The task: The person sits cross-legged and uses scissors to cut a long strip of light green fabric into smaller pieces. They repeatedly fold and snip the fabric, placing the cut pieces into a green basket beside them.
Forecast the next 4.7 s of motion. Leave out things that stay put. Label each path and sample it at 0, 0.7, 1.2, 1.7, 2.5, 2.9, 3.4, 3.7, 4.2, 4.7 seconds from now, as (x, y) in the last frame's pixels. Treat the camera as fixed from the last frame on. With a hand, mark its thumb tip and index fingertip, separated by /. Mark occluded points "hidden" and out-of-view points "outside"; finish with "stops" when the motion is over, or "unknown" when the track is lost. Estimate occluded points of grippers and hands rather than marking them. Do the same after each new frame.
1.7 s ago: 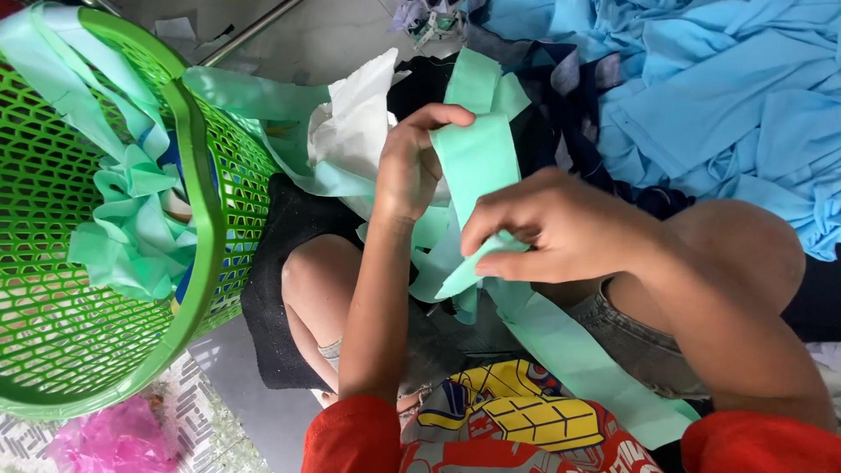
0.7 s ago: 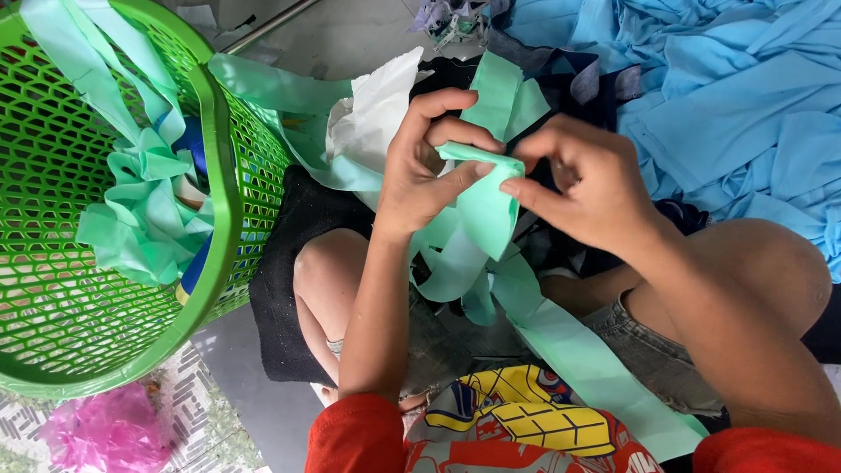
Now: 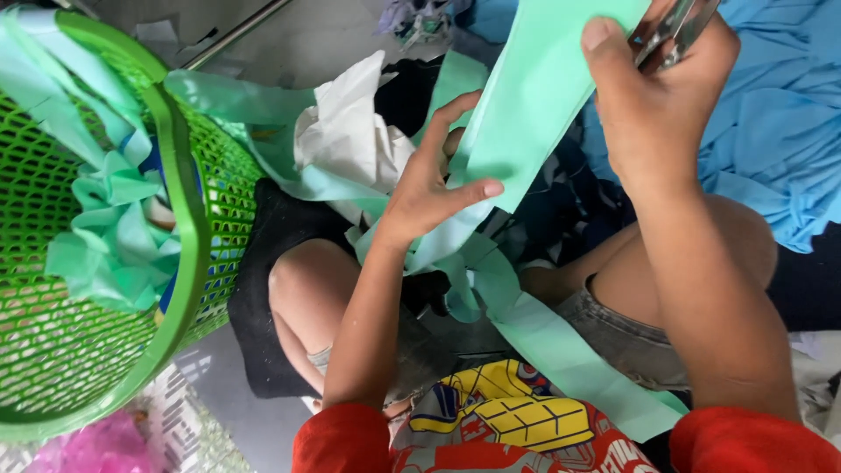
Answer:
long light green fabric strip: (526, 118) (543, 133) (542, 132) (535, 136) (526, 120) (542, 117) (569, 124) (582, 149) (640, 168) (633, 153)
small metal scissors: (673, 32) (647, 91) (657, 89) (671, 82) (638, 74) (689, 41) (727, 41) (705, 56) (666, 83) hidden
left hand: (500, 181)/(479, 96) (522, 182)/(510, 105) (520, 191)/(525, 168) (515, 180)/(523, 148) (510, 167)/(492, 174) (514, 172)/(483, 177) (529, 176)/(517, 167) (534, 190)/(520, 180) (567, 232)/(556, 220) (556, 216)/(543, 207)
right hand: (596, 24)/(640, 56) outside/(691, 22) outside/(684, 28) outside outside outside/(688, 4) outside outside/(736, 44) outside/(809, 10) outside/(768, 18)

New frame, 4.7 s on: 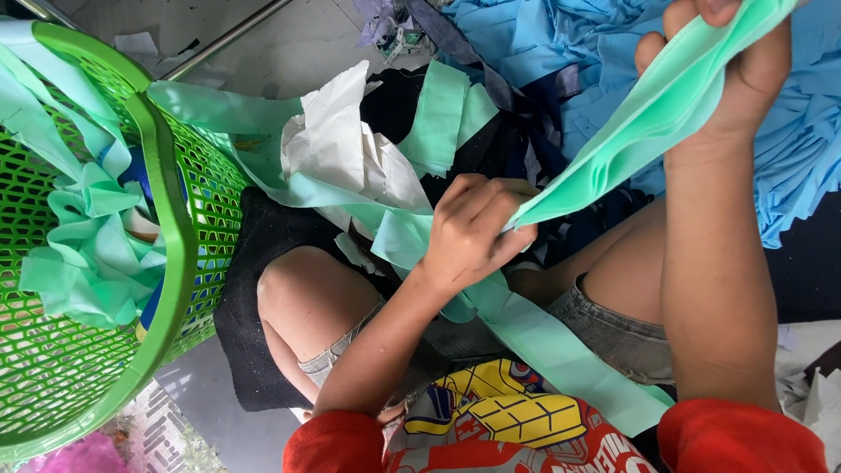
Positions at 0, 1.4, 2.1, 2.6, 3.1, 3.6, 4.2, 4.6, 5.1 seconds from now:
long light green fabric strip: (605, 158) (448, 153) (441, 153) (462, 145) (504, 136) (502, 132) (471, 135) (463, 166) (436, 181)
small metal scissors: hidden (499, 154) (494, 136) (525, 104) (606, 73) (623, 68) (592, 107) (560, 131) (523, 159)
left hand: (535, 218)/(523, 210) (451, 130)/(442, 149) (449, 138)/(438, 151) (473, 164)/(464, 170) (481, 201)/(468, 204) (469, 188)/(447, 190) (462, 155)/(465, 142) (441, 172)/(428, 91) (420, 169)/(423, 151)
right hand: (753, 6)/(719, 34) (462, 120)/(475, 146) (449, 123)/(467, 137) (475, 100)/(493, 92) (564, 39)/(591, 59) (549, 77)/(573, 44) (506, 113)/(522, 103) (459, 142)/(467, 139) (465, 176)/(469, 136)

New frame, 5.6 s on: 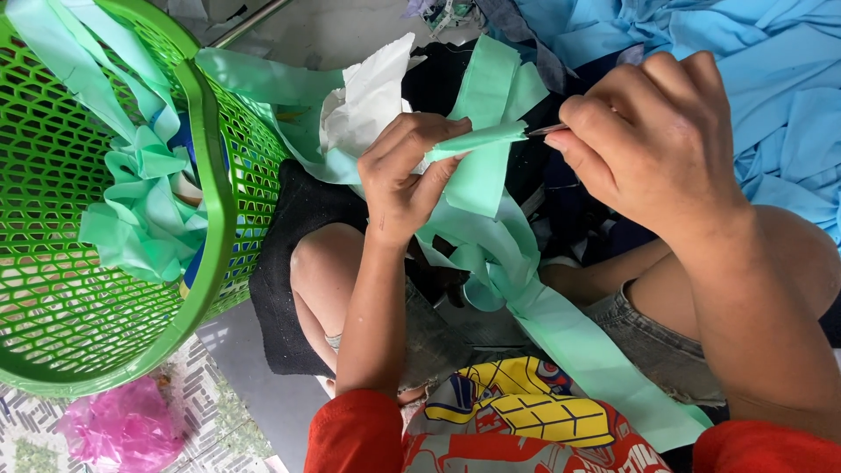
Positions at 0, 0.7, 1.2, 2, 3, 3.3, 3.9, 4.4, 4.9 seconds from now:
long light green fabric strip: (481, 160) (495, 165) (490, 175) (496, 180) (492, 187) (495, 189) (494, 188) (498, 186) (507, 189)
small metal scissors: (547, 130) (557, 140) (545, 152) hidden (531, 168) (532, 168) (529, 167) hidden hidden
left hand: (459, 148)/(464, 134) (486, 157)/(490, 142) (478, 169)/(495, 147) (490, 174)/(503, 157) (494, 177)/(498, 166) (498, 181)/(487, 179) (493, 171)/(500, 164) (497, 170)/(498, 166) (492, 146)/(502, 153)
right hand: (541, 122)/(579, 118) (581, 114)/(552, 132) (563, 136)/(570, 150) (566, 151)/(551, 159) (568, 154)/(551, 161) (541, 169)/(540, 164) (541, 181)/(542, 173) (533, 178)/(528, 161) (546, 173)/(545, 164)

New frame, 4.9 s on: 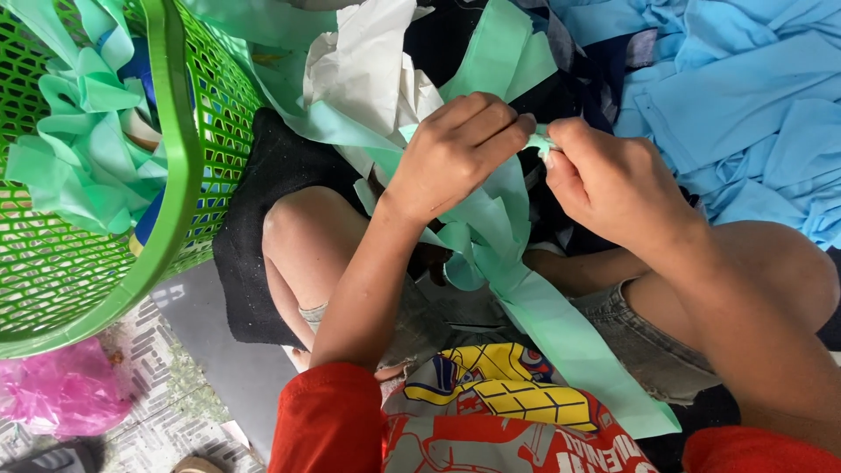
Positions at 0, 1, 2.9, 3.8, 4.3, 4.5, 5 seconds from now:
long light green fabric strip: (519, 164) (529, 144) (530, 149) (531, 147) (527, 151) (529, 155) (530, 164)
small metal scissors: hidden (617, 161) hidden (555, 132) (544, 130) (546, 136) (539, 138)
left hand: (513, 114)/(524, 124) (513, 141)/(529, 113) (537, 154)/(556, 98) (530, 162)/(552, 92) (532, 162)/(557, 94) (530, 167)/(555, 95) (536, 171)/(561, 94)
right hand: (559, 152)/(559, 142) (582, 122)/(578, 129) unknown

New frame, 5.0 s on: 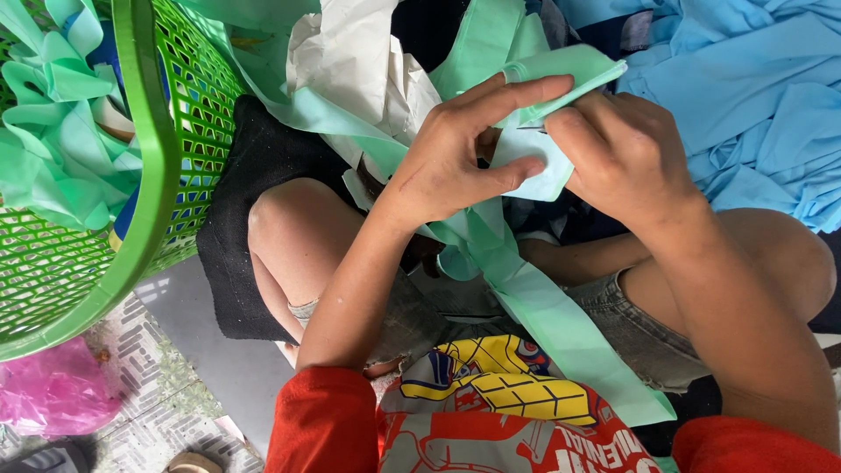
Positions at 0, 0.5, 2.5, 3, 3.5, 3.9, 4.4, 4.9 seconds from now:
long light green fabric strip: (531, 158) (532, 170) (477, 217) (534, 136) (574, 69) (522, 116) (508, 111) (510, 115)
small metal scissors: (539, 129) (536, 133) hidden hidden outside (658, 36) (549, 93) (534, 96)
left hand: (538, 165)/(564, 83) (536, 176)/(567, 80) (506, 166)/(530, 133) (540, 108)/(551, 73) (589, 134)/outside (539, 130)/(558, 90) (532, 120)/(544, 49) (537, 130)/(552, 60)

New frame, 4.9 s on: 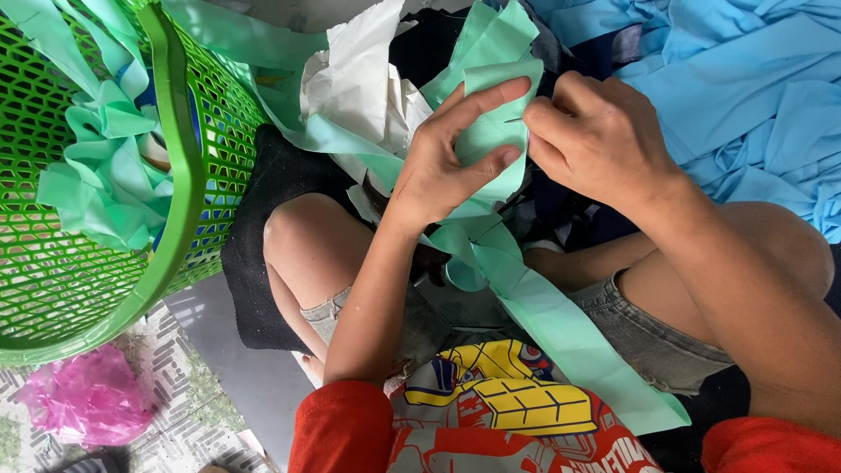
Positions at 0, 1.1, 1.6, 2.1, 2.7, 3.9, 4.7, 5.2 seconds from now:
long light green fabric strip: (491, 138) (488, 149) (489, 158) (496, 166) (488, 166) (490, 90) (560, 127) (468, 141)
small metal scissors: (519, 120) (523, 124) (521, 130) (511, 133) (514, 126) (591, 40) outside (528, 123)
left hand: (517, 150)/(524, 89) (515, 158)/(519, 81) (516, 165)/(521, 79) (521, 174)/(522, 75) (513, 177)/(505, 64) (466, 148)/(491, 113) (513, 173)/(533, 139) (474, 136)/(488, 89)
right hand: (544, 112)/(548, 125) (552, 114)/(556, 128) (560, 128)/(555, 137) (556, 130)/(544, 138) (524, 114)/(553, 133) (552, 45)/(559, 25) outside (533, 122)/(555, 118)

